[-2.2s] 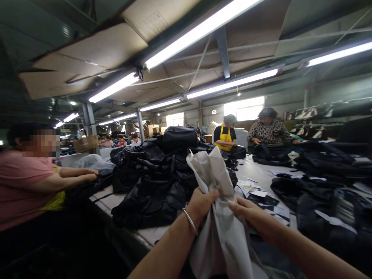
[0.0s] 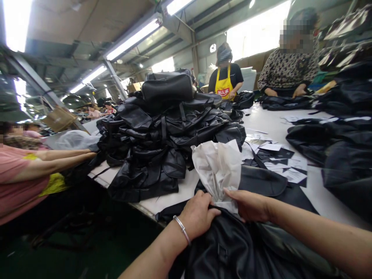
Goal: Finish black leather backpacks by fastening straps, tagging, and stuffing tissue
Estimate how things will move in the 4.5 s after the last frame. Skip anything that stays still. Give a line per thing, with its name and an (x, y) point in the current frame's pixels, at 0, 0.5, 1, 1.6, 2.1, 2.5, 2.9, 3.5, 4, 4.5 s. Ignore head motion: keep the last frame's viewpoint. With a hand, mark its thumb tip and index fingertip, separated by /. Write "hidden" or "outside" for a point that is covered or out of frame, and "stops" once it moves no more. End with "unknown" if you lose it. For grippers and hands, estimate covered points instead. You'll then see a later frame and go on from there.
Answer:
crumpled white tissue paper: (220, 172) (214, 178) (218, 187) (219, 187) (219, 187) (221, 187) (218, 186) (222, 189) (219, 196) (214, 205)
black leather backpack: (253, 236) (256, 234) (258, 238) (261, 240) (264, 245) (265, 250) (266, 250) (266, 249) (262, 247) (261, 244)
left hand: (218, 212)/(214, 208) (220, 214)/(216, 213) (217, 197)/(210, 187) (220, 204)/(215, 193) (218, 200)/(213, 192) (229, 210)/(218, 191) (228, 212)/(219, 194) (220, 219)/(218, 206) (217, 225)/(214, 225) (215, 224)/(213, 227)
right hand: (223, 190)/(218, 203) (220, 190)/(225, 200) (219, 209)/(220, 211) (227, 208)/(224, 219) (241, 229)/(246, 231) (235, 235)/(234, 241) (233, 230)/(239, 229) (229, 229)/(220, 215) (217, 237)/(227, 232) (225, 224)/(226, 222)

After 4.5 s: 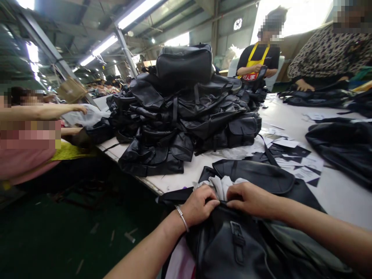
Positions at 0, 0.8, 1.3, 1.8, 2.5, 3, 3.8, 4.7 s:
crumpled white tissue paper: (220, 187) (211, 194) (227, 202) hidden hidden hidden hidden hidden
black leather backpack: (260, 226) (260, 227) (262, 232) (260, 232) (267, 235) (260, 223) (245, 232) (253, 234)
left hand: (219, 203)/(216, 205) (219, 204)/(206, 182) (228, 213)/(228, 210) (226, 214)/(219, 217) (235, 185)/(238, 181) (220, 194)/(208, 198) (205, 271)/(194, 274) (207, 245)/(196, 237)
right hand: (228, 204)/(229, 203) (235, 207)/(233, 201) (239, 222)/(228, 202) (236, 216)/(233, 216) (241, 201)/(230, 194) (232, 202)/(231, 196) (199, 201)/(198, 196) (199, 191)/(199, 188)

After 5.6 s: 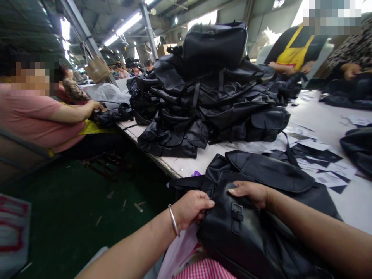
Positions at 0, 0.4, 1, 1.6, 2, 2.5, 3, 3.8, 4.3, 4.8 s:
black leather backpack: (265, 214) (271, 217) (268, 220) (269, 216) (259, 214) (259, 199) (267, 201) (277, 208) (279, 212) (280, 212)
left hand: (216, 205)/(207, 206) (215, 207)/(207, 208) (239, 206)/(244, 205) (227, 229)/(217, 196) (215, 193)/(207, 186) (215, 175)/(210, 169) (243, 196)/(235, 184) (247, 199)/(241, 192) (242, 197)/(244, 195) (248, 194)/(242, 193)
right hand: (230, 193)/(226, 201) (242, 202)/(244, 205) (254, 210)/(244, 194) (290, 264)/(263, 221) (322, 225)/(337, 216) (332, 220)/(331, 212) (255, 156)/(258, 162) (253, 195)/(241, 192) (260, 186)/(247, 182) (261, 186)/(248, 183)

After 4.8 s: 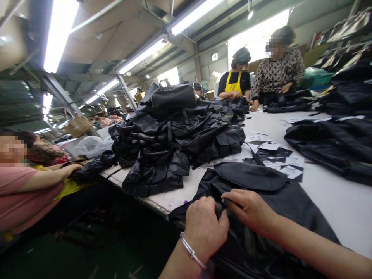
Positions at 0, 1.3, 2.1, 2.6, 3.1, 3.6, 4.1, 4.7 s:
black leather backpack: (247, 220) (244, 219) (237, 217) (242, 216) (243, 217) stops
left hand: (221, 212)/(217, 213) (220, 216)/(219, 212) (221, 217)/(225, 202) (222, 215)/(224, 204) (224, 213)/(223, 208) (223, 212)/(223, 206) (220, 211)/(222, 204) (216, 222)/(216, 229)
right hand: (229, 201)/(221, 201) (223, 214)/(221, 215) (228, 192)/(237, 204) (229, 188)/(235, 195) (229, 190)/(235, 196) (220, 202)/(230, 213) (226, 215)/(226, 222) (218, 216)/(230, 229)

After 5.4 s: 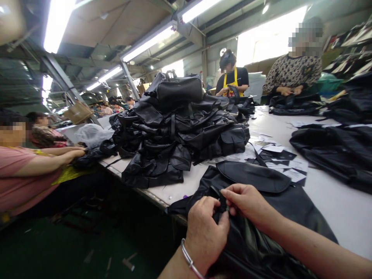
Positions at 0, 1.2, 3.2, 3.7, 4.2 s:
black leather backpack: (249, 217) (249, 220) (260, 213) (258, 212) (250, 215)
left hand: (223, 215)/(221, 211) (218, 222)/(219, 209) (231, 212)/(229, 204) (231, 202)/(227, 194) (216, 191)/(214, 191)
right hand: (220, 191)/(228, 202) (232, 220)/(226, 224) unknown

